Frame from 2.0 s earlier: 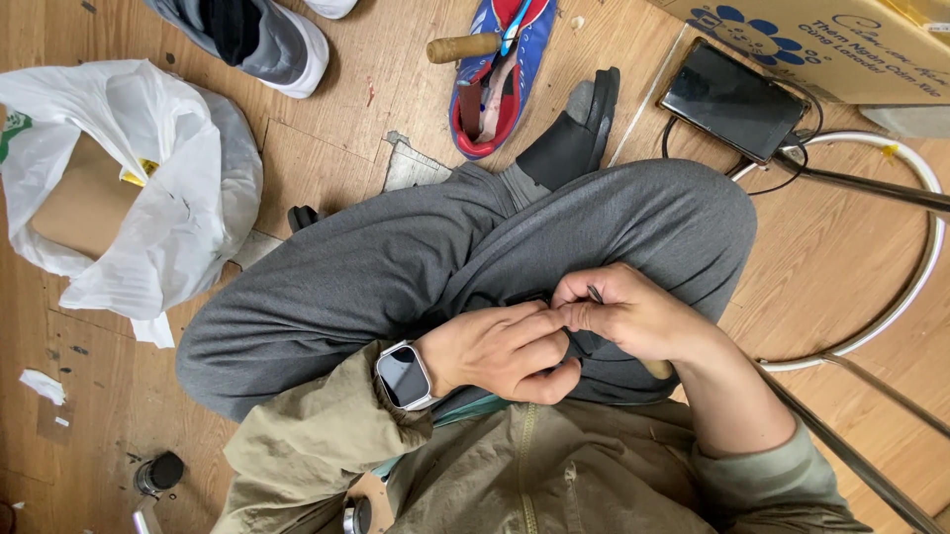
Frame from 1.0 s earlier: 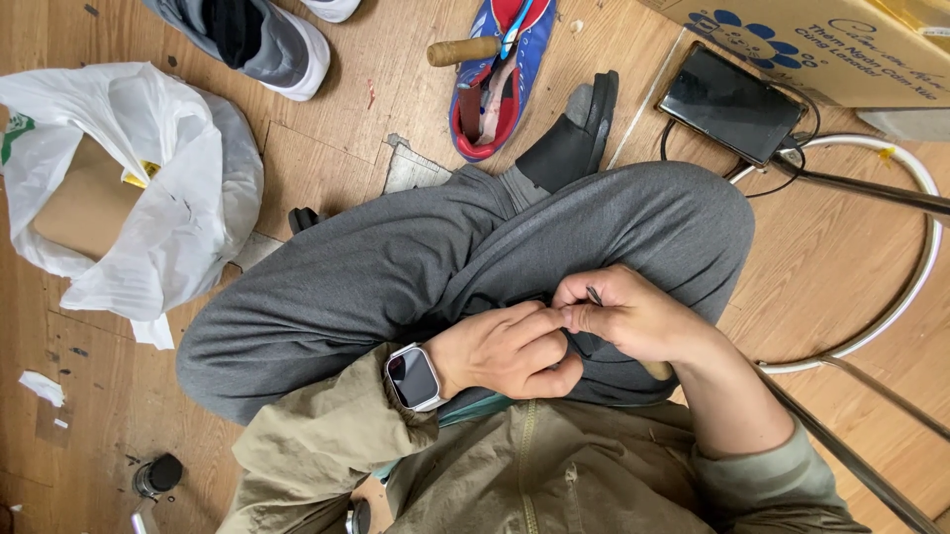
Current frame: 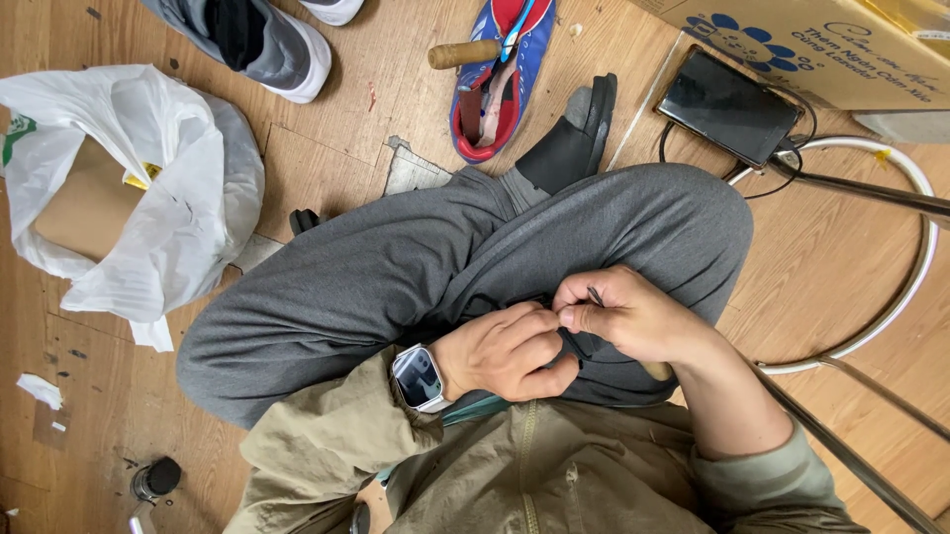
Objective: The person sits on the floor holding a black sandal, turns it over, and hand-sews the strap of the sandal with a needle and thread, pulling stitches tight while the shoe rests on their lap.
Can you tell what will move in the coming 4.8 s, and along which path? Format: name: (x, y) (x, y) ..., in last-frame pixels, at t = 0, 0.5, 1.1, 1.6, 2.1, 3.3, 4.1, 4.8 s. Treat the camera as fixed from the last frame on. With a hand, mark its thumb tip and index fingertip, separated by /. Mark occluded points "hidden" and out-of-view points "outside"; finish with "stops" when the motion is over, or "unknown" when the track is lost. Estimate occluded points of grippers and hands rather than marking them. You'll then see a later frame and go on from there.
wooden-handled sewing awl: (629, 337) (628, 338) (629, 337) (629, 337) (629, 337) (623, 337) (651, 361) (646, 336)
black sandal strap piece: (574, 343) (574, 342) (575, 342) (575, 341) (570, 341) (557, 330) (576, 326) (573, 326)
left hand: (549, 366)/(577, 357) (554, 355)/(572, 348) (552, 359)/(574, 351) (552, 363)/(577, 352) (550, 354)/(568, 347) (542, 317)/(548, 313) (551, 330)/(555, 323) (576, 317)/(581, 311)
right hand: (558, 319)/(573, 336) (557, 317)/(570, 336) (556, 316)/(568, 332) (557, 316)/(570, 332) (557, 312)/(566, 330) (570, 308)/(559, 299) (612, 361)/(612, 329) (613, 321)/(595, 309)

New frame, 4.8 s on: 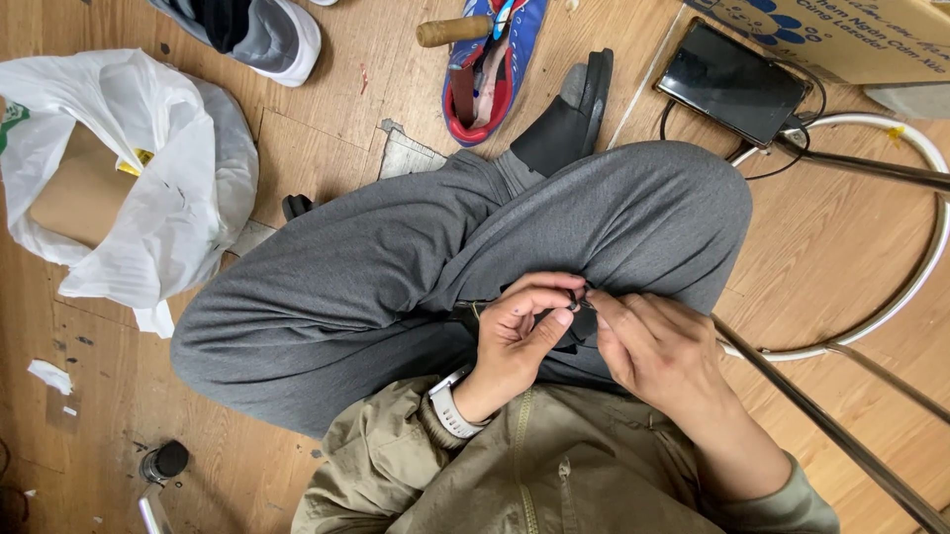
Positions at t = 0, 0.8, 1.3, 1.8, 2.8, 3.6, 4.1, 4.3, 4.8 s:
right hand: (607, 313)/(589, 300) (599, 310)/(593, 294) (600, 305)/(596, 289) (604, 308)/(597, 292) (605, 302)/(601, 284) (608, 311)/(602, 293) (605, 301)/(599, 287) (607, 302)/(602, 284) (606, 310)/(600, 292)

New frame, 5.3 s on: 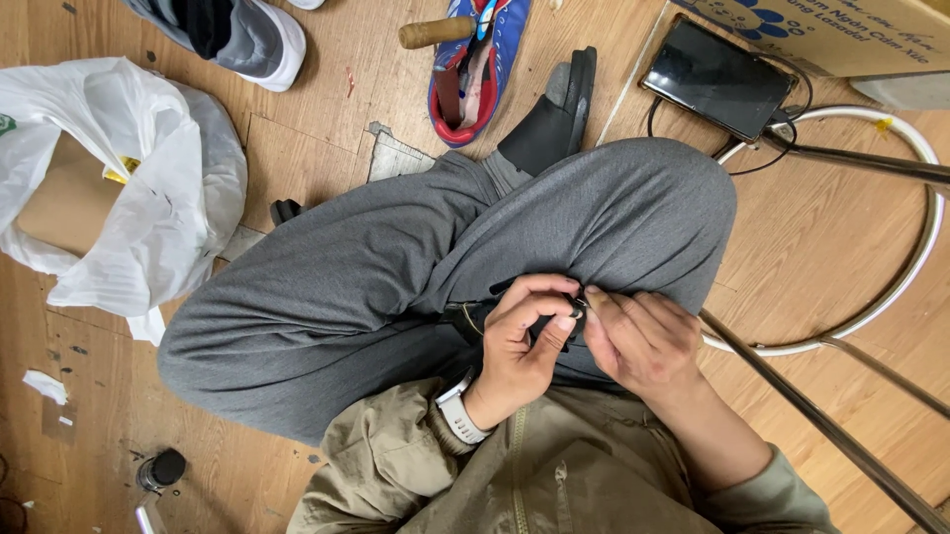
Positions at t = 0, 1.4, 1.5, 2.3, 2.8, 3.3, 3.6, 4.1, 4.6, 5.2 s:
wooden-handled sewing awl: (638, 325) (641, 327) (645, 324) (645, 324) (647, 336) stops
right hand: (596, 308)/(589, 291) (597, 311)/(592, 294) (605, 307)/(597, 289) (603, 307)/(598, 291) (613, 326)/(593, 325) (606, 333)/(589, 329) (609, 326)/(593, 325) (604, 333)/(591, 327) (610, 324)/(595, 323) (602, 333)/(591, 330)

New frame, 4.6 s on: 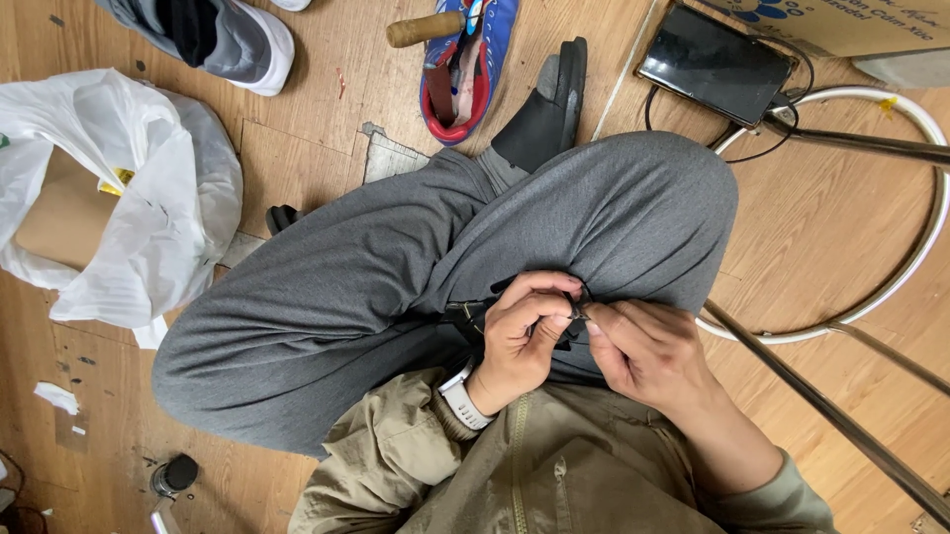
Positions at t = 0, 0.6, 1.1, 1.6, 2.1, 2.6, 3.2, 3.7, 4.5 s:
wooden-handled sewing awl: (638, 329) (641, 334) (641, 330) (641, 329) (668, 321) (679, 284) (677, 284) (678, 283) (680, 309)
right hand: (598, 317)/(584, 317) (591, 327)/(580, 323) (601, 321)/(586, 317) (598, 320)/(585, 318) (619, 317)/(587, 311) (628, 305)/(580, 308) (621, 313)/(583, 304) (625, 313)/(583, 309) (649, 307)/(596, 322)

